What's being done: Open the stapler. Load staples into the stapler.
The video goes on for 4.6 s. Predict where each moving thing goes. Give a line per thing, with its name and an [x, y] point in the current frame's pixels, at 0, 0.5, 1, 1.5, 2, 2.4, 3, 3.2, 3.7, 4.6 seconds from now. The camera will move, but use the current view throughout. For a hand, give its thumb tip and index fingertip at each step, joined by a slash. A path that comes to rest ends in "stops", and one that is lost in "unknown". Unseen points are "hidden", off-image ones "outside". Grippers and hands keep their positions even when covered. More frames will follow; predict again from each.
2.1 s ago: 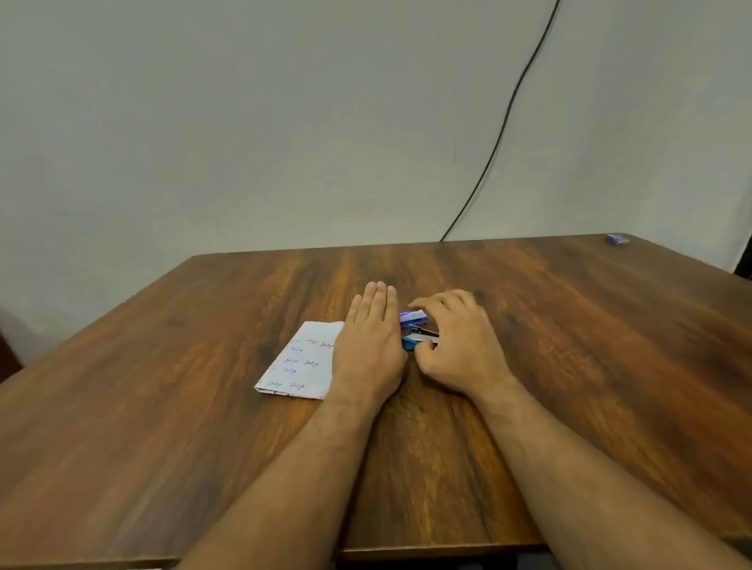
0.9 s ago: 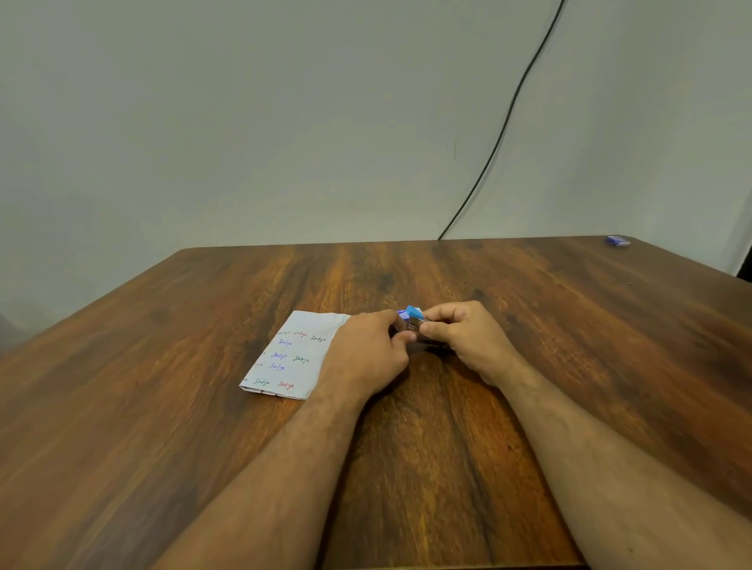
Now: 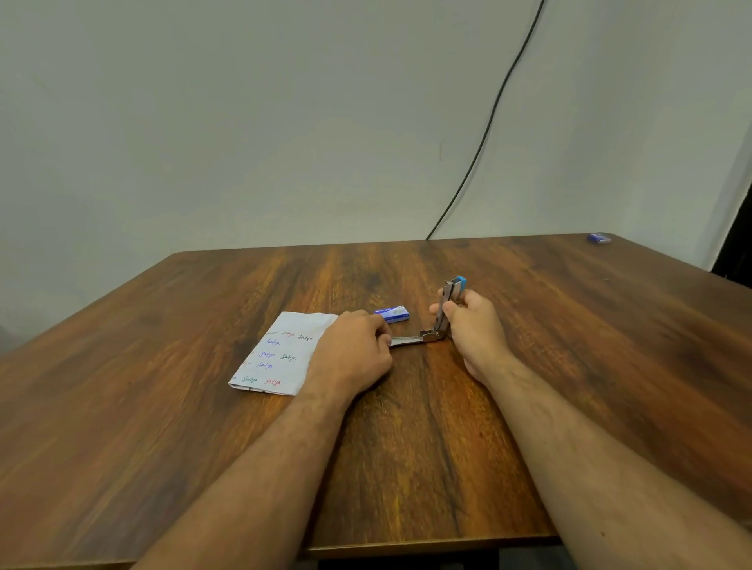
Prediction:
blue and metal stapler: [434, 333] [439, 325] [426, 318] [414, 311] [435, 330] [430, 330] [429, 331] [426, 331] [402, 336] [409, 334]
left hand: [385, 331]/[388, 336] [405, 306]/[408, 303] [415, 294]/[419, 277] [404, 303]/[411, 298] [389, 320]/[399, 319] [390, 325]/[391, 316] [384, 336]/[388, 332] [383, 335]/[387, 331] [388, 336]/[392, 335] [396, 343]/[397, 339]
right hand: [448, 304]/[438, 291] [446, 307]/[442, 291] [427, 307]/[419, 279] [415, 314]/[413, 288] [437, 303]/[455, 266] [446, 308]/[464, 282] [458, 315]/[467, 301] [453, 317]/[450, 300] [406, 323]/[403, 325] [424, 321]/[406, 323]

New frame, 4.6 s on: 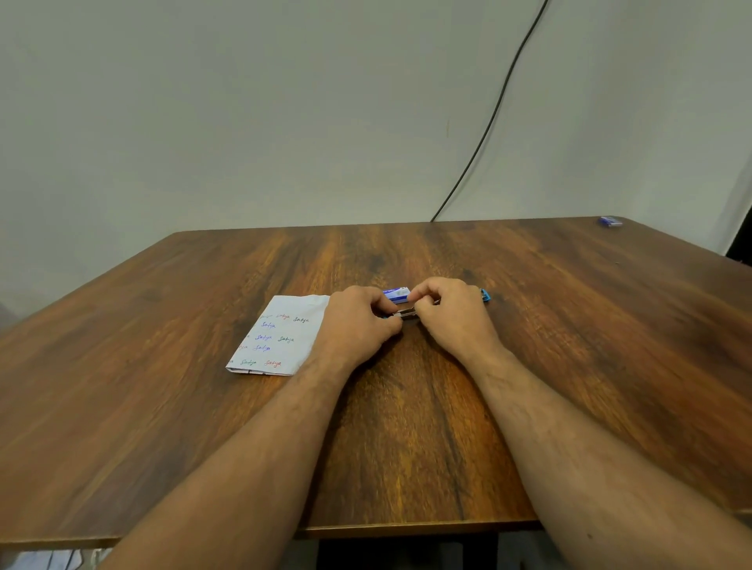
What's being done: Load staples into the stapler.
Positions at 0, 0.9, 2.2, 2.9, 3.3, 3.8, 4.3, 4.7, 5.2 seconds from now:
blue and metal stapler: [410, 313] [413, 309] [407, 305] [405, 303] [397, 294] [410, 295] [408, 304] stops
left hand: [397, 322]/[398, 318] [390, 305]/[391, 301] [388, 300]/[393, 293] [385, 295]/[392, 283] [392, 294]/[394, 262] [386, 286]/[396, 280] [396, 296]/[390, 296] [380, 299]/[384, 292] [370, 305]/[382, 287]
right hand: [426, 301]/[408, 303] [439, 303]/[397, 292] [430, 305]/[389, 299] [418, 296]/[406, 299] [403, 286]/[400, 291] [420, 293]/[405, 290] [414, 294]/[403, 293] [425, 296]/[409, 287] [432, 306]/[421, 295]

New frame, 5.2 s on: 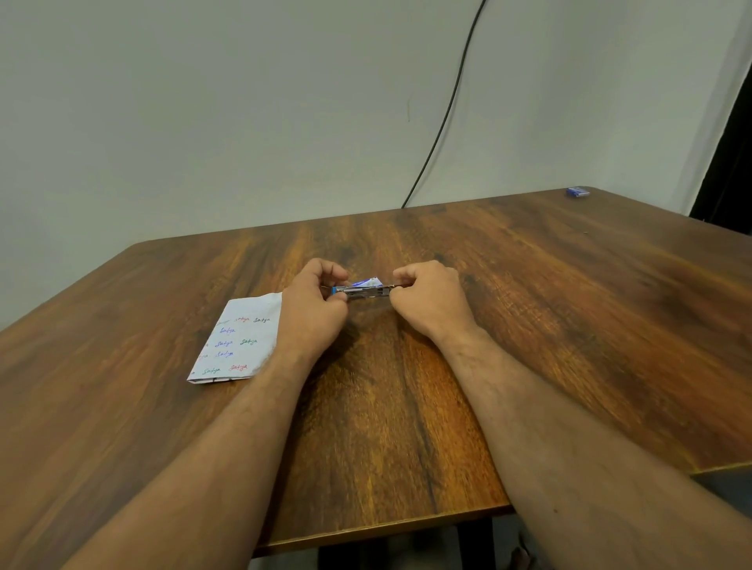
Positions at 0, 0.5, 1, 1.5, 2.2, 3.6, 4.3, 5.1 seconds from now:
blue and metal stapler: [377, 290] [377, 268] [378, 270] [368, 289] [371, 303] [358, 307] stops
blue and white staple box: [368, 283] [368, 283] [368, 283] [368, 283] [368, 283] [353, 294] [348, 270] [394, 337]
left hand: [337, 298]/[346, 279] [348, 290]/[358, 257] [350, 286]/[358, 267] [340, 285]/[359, 284] [347, 294]/[365, 298] [338, 292]/[350, 283] [341, 284]/[350, 258] [356, 309]/[381, 286]
right hand: [401, 293]/[390, 283] [394, 274]/[387, 247] [396, 273]/[387, 251] [384, 273]/[383, 267] [383, 283]/[379, 279] [358, 333]/[369, 331] [393, 289]/[386, 283] [388, 288]/[382, 282]

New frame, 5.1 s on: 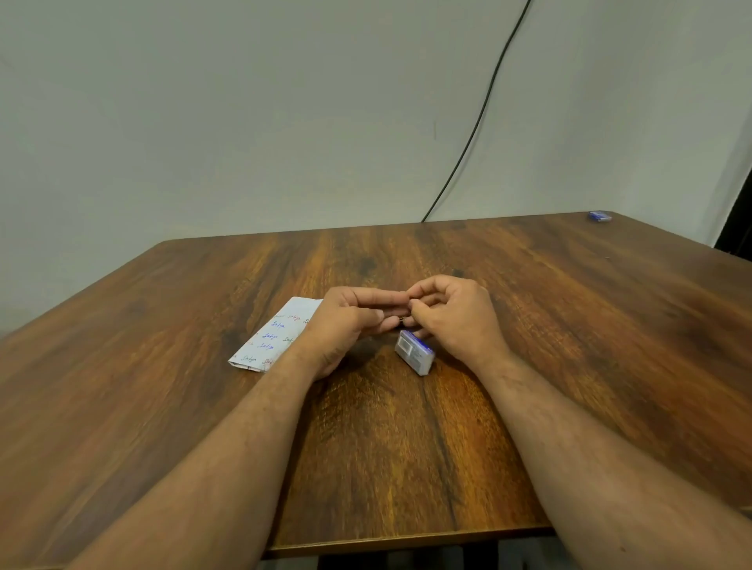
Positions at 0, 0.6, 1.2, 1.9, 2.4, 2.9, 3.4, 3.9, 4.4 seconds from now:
blue and white staple box: [415, 351] [405, 332] [392, 303] [377, 296] [373, 290] [370, 297] [370, 305] stops
left hand: [379, 321]/[406, 300] [418, 351]/[416, 330] [376, 315]/[401, 291] [390, 303]/[389, 284] [373, 295]/[375, 275] [387, 312]/[383, 287] [391, 320]/[391, 288] [391, 324]/[390, 284] [386, 328]/[387, 286]
right hand: [412, 303]/[407, 297] [417, 300]/[408, 294] [418, 297]/[407, 280] [409, 297]/[396, 282] [415, 290]/[400, 278] [413, 282]/[413, 272] [393, 302]/[392, 301] [395, 306]/[390, 299] [398, 298]/[387, 291]

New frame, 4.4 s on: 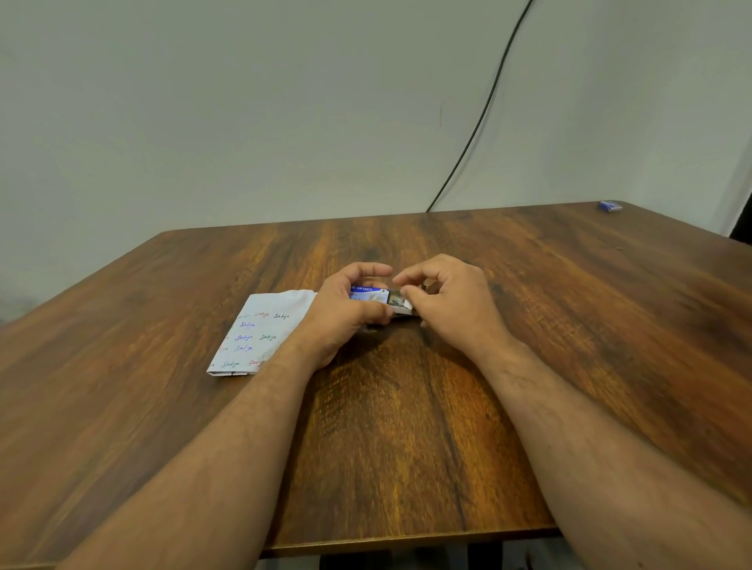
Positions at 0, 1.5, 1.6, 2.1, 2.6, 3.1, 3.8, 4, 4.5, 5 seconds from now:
blue and white staple box: [374, 296] [374, 295] [375, 295] [374, 294] [369, 291] [368, 291] [370, 293] [368, 293] [367, 291] [364, 284]
silver strip of staples: hidden hidden hidden hidden hidden hidden hidden hidden [403, 302] [414, 272]
left hand: [391, 318]/[391, 274] [392, 314]/[390, 272] [395, 316]/[392, 275] [393, 313]/[391, 273] [385, 312]/[383, 269] [384, 313]/[384, 270] [383, 314]/[386, 280] [382, 315]/[385, 279] [381, 309]/[392, 283] [376, 296]/[382, 273]
right hand: [403, 286]/[392, 280] [400, 294]/[409, 289] [394, 299]/[409, 289] [408, 289]/[410, 286] [415, 302]/[407, 300] [410, 300]/[393, 290] [407, 308]/[402, 292] [403, 307]/[391, 292] [407, 306]/[408, 296] [413, 276]/[420, 270]

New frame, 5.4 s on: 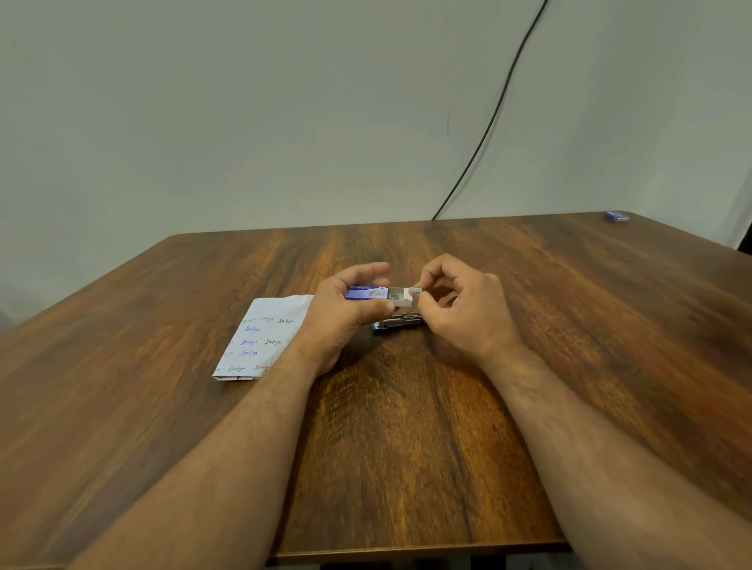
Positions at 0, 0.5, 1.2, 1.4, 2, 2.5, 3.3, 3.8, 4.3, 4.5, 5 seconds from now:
blue and white staple box: [372, 294] [369, 291] [369, 292] [370, 291] [377, 293] [385, 295] [380, 284] [383, 285] [390, 290] [393, 287] [372, 278]
silver strip of staples: [415, 290] [409, 285] [400, 289] [399, 288] [407, 279] [415, 277] [420, 270] [413, 277] [421, 273] [423, 270] [414, 288]
left hand: [393, 309]/[388, 272] [393, 309]/[384, 265] [394, 312]/[386, 261] [396, 311]/[384, 258] [370, 296]/[391, 266] [372, 311]/[404, 281] [374, 296]/[389, 269] [367, 300]/[392, 268] [379, 306]/[402, 273] [393, 294]/[401, 268] [374, 281]/[384, 260]
right hand: [417, 291]/[419, 288] [411, 288]/[413, 279] [400, 289]/[403, 281] [400, 289]/[405, 280] [408, 280]/[410, 276] [415, 275]/[420, 274] [416, 269]/[424, 268] [416, 280]/[418, 275] [417, 274]/[425, 274] [419, 272]/[424, 271] [416, 294]/[417, 292]

